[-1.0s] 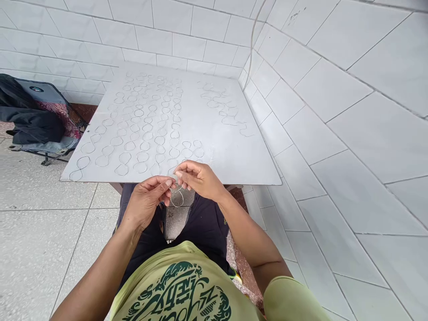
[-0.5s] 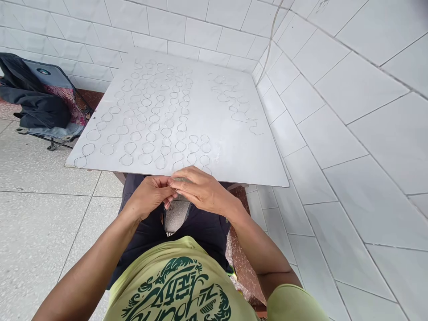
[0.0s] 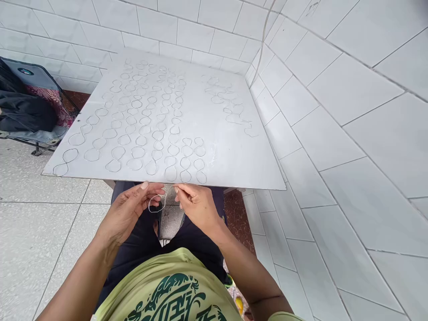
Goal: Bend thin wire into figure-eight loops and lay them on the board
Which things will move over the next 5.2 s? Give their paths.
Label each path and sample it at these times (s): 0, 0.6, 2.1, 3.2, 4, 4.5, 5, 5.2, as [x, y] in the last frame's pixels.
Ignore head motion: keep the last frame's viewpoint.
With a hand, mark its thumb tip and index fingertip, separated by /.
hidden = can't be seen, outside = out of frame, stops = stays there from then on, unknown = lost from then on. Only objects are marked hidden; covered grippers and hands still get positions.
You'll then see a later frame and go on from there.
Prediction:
thin wire loop: [160, 200] [163, 206] [154, 210] [154, 209] [186, 208] [183, 202] [164, 206] [162, 206]
left hand: [149, 184]/[163, 187] [159, 197]/[164, 204] [148, 188]/[155, 195] [147, 186]/[149, 200] [136, 178]/[158, 189] [177, 214]/[182, 203] [157, 186]/[161, 187] [155, 182]/[161, 186]
right hand: [176, 190]/[171, 198] [165, 205]/[161, 215] [170, 198]/[167, 203] [176, 198]/[173, 202] [181, 196]/[179, 200] [183, 195]/[183, 203] [184, 201]/[179, 209] [184, 202]/[178, 208]

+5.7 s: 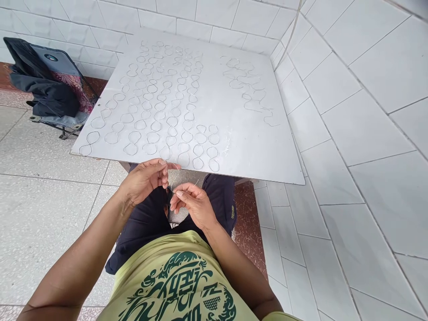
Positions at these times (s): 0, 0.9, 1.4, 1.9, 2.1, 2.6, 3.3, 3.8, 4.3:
thin wire loop: [173, 185] [174, 191] [173, 190] [176, 191] [180, 185] [223, 146] [240, 88] [249, 94] [256, 102]
left hand: [169, 165]/[165, 175] [160, 159]/[163, 174] [168, 157]/[176, 171] [180, 172]/[181, 175] [180, 174]/[178, 179] [171, 167]/[172, 164] [140, 181]/[138, 181] stops
right hand: [179, 192]/[175, 192] [176, 194]/[171, 200] [175, 196]/[172, 202] [177, 193]/[174, 199] [182, 192]/[178, 197] [224, 147]/[221, 157] [239, 89]/[241, 86] [245, 91]/[245, 89] [223, 123]/[225, 125]

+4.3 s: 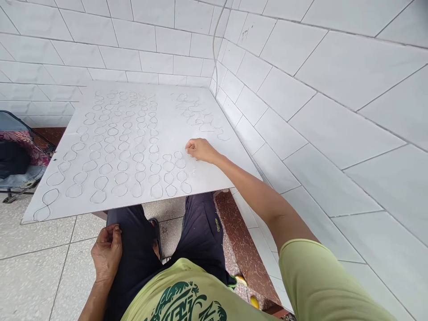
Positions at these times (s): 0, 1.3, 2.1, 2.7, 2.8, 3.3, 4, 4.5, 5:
thin wire loop: [179, 159] [187, 160] [161, 204] [161, 210] [160, 211] [156, 213] [150, 210] [148, 220] [152, 215]
left hand: [118, 228]/[118, 228] [120, 234]/[119, 233] [159, 201]/[159, 199] [155, 210]/[153, 209] [154, 211]/[152, 209] [148, 211]/[146, 209] [133, 206]/[139, 209] [135, 208]/[141, 210] [140, 210]/[145, 213]
right hand: [186, 151]/[188, 152] [193, 160]/[193, 161] [168, 207]/[171, 210] [166, 196]/[167, 208] [165, 194]/[166, 206] [163, 202]/[160, 212] [166, 205]/[160, 217] [148, 230]/[153, 231] [154, 220]/[165, 241]

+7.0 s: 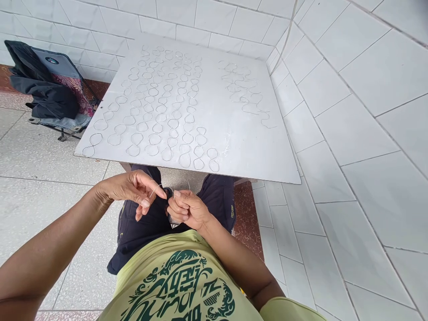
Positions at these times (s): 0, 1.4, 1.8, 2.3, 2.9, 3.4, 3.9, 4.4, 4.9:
thin wire loop: [171, 193] [168, 187] [167, 186] [171, 182] [165, 193] [167, 194] [164, 199] [166, 195] [169, 199]
left hand: [149, 206]/[165, 197] [151, 183]/[161, 178] [161, 176]/[166, 177] [167, 167]/[167, 167] [168, 175]/[168, 182] [174, 181]/[168, 191] [171, 179]/[168, 187] [172, 177]/[164, 189] [175, 188]/[170, 200]
right hand: [176, 192]/[188, 209] [175, 195]/[172, 199] [166, 201]/[168, 198] [171, 196]/[173, 195] [165, 202]/[168, 199] [167, 202]/[170, 200] [179, 192]/[168, 199] [177, 189]/[177, 202] [178, 187]/[176, 200]

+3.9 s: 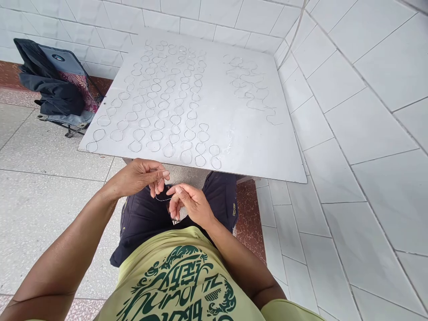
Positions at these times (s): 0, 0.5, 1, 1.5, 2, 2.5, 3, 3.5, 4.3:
thin wire loop: [165, 195] [166, 191] [169, 195] [165, 193] [183, 182] [219, 131] [240, 88] [252, 103] [244, 108]
left hand: [172, 175]/[169, 183] [172, 173]/[165, 185] [176, 184]/[170, 196] [169, 161]/[173, 171] [151, 149]/[163, 157] [145, 168]/[148, 175] [149, 170]/[148, 169] [151, 169]/[149, 169] [152, 166]/[150, 167]
right hand: [179, 188]/[169, 195] [178, 185]/[178, 198] [179, 184]/[177, 197] [180, 185]/[175, 194] [200, 176]/[194, 185] [233, 135]/[225, 144] [247, 78]/[244, 82] [261, 91]/[257, 96] [252, 101]/[250, 101]

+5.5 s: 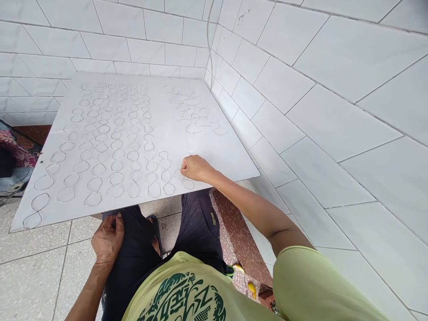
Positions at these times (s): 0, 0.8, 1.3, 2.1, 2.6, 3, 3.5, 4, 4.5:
thin wire loop: [187, 178] [170, 202] [160, 212] [149, 221] [148, 223] [155, 224] [156, 223] [158, 224] [144, 222]
left hand: [120, 215]/[119, 220] [167, 207]/[169, 207] [156, 216]/[161, 220] [150, 221]/[153, 230] [146, 223]/[149, 230] [152, 226]/[155, 232] [148, 220]/[153, 225] [151, 224]/[155, 228] [147, 217]/[152, 225]
right hand: [186, 172]/[189, 176] [172, 196]/[175, 197] [165, 213]/[170, 218] [163, 203]/[164, 219] [167, 206]/[163, 219] [157, 222]/[159, 233] [159, 217]/[158, 230] [167, 207]/[169, 225] [168, 213]/[167, 211]

